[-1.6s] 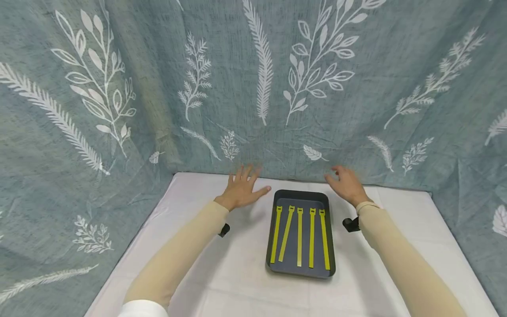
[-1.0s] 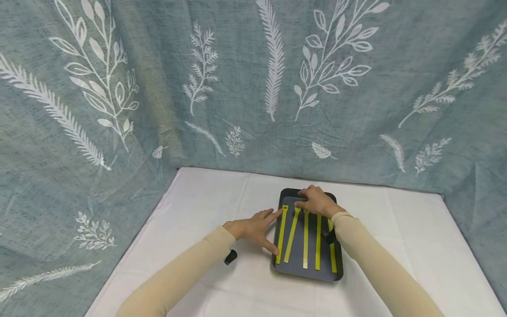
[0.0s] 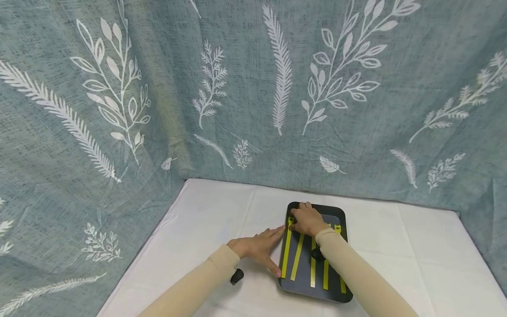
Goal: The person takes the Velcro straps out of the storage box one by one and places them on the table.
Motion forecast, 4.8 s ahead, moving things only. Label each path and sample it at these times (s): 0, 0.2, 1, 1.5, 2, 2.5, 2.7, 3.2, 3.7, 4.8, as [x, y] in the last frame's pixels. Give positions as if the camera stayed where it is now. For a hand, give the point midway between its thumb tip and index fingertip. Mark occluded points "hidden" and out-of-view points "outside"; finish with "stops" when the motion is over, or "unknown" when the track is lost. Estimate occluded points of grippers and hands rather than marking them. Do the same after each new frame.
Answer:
yellow Velcro strap: [288, 247] [287, 246] [288, 237] [289, 241] [288, 247] [293, 235] [295, 231] [303, 220] [313, 218] [326, 213]
right hand: [279, 220] [280, 221] [279, 210] [279, 213] [277, 218] [283, 205] [285, 201] [292, 192] [302, 188] [312, 183]

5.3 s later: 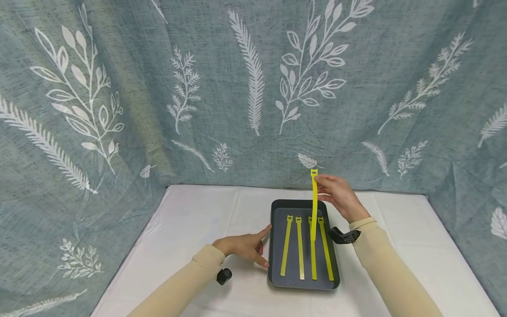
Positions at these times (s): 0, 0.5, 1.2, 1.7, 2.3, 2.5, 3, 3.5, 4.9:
yellow Velcro strap: [314, 205] [339, 206] [353, 224] [352, 231] [346, 238] [344, 240] [343, 242] [343, 244] [343, 229]
right hand: [302, 177] [316, 178] [329, 188] [332, 198] [326, 209] [323, 213] [325, 219] [325, 220] [320, 193]

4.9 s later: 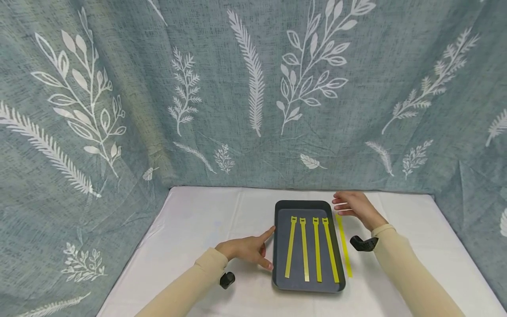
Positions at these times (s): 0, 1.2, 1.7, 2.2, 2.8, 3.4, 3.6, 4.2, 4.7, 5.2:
yellow Velcro strap: [290, 247] [290, 247] [290, 247] [285, 249] [278, 251] [277, 252] [277, 252] [277, 252] [279, 252] [280, 248]
right hand: [322, 194] [290, 209] [284, 219] [279, 221] [270, 225] [265, 227] [265, 227] stops

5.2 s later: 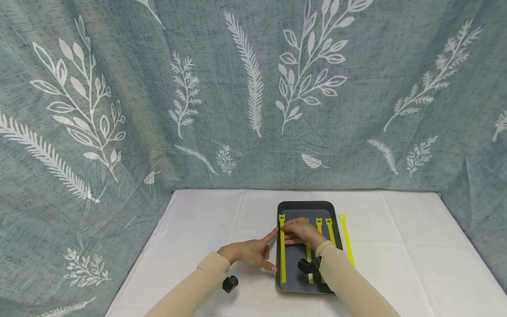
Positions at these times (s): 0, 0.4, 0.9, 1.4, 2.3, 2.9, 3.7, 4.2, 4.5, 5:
yellow Velcro strap: [283, 248] [285, 242] [288, 232] [295, 221] [316, 206] [336, 204] [356, 216] [360, 232] [361, 238] [359, 242]
right hand: [271, 226] [271, 219] [275, 209] [281, 198] [301, 183] [318, 180] [337, 191] [342, 206] [344, 213] [343, 219]

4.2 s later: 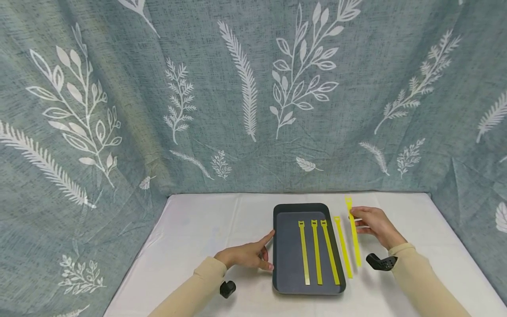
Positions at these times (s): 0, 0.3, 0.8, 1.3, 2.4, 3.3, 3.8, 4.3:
yellow Velcro strap: [354, 232] [355, 239] [353, 243] stops
right hand: [336, 208] [338, 215] [337, 221] [336, 222] [338, 224] [342, 223] [341, 220] [316, 208]

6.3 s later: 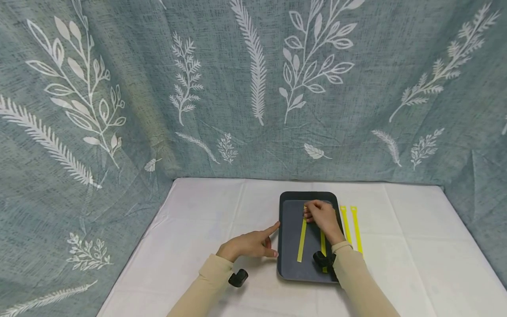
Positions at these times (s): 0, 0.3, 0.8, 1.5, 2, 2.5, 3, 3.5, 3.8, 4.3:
yellow Velcro strap: [303, 233] [301, 231] [297, 233] [287, 245] [283, 244] [281, 247] [281, 246] [283, 245] [284, 243] [291, 234]
right hand: [294, 203] [292, 202] [293, 204] [283, 211] [278, 216] [275, 216] [274, 220] [275, 219] [277, 216] [284, 207]

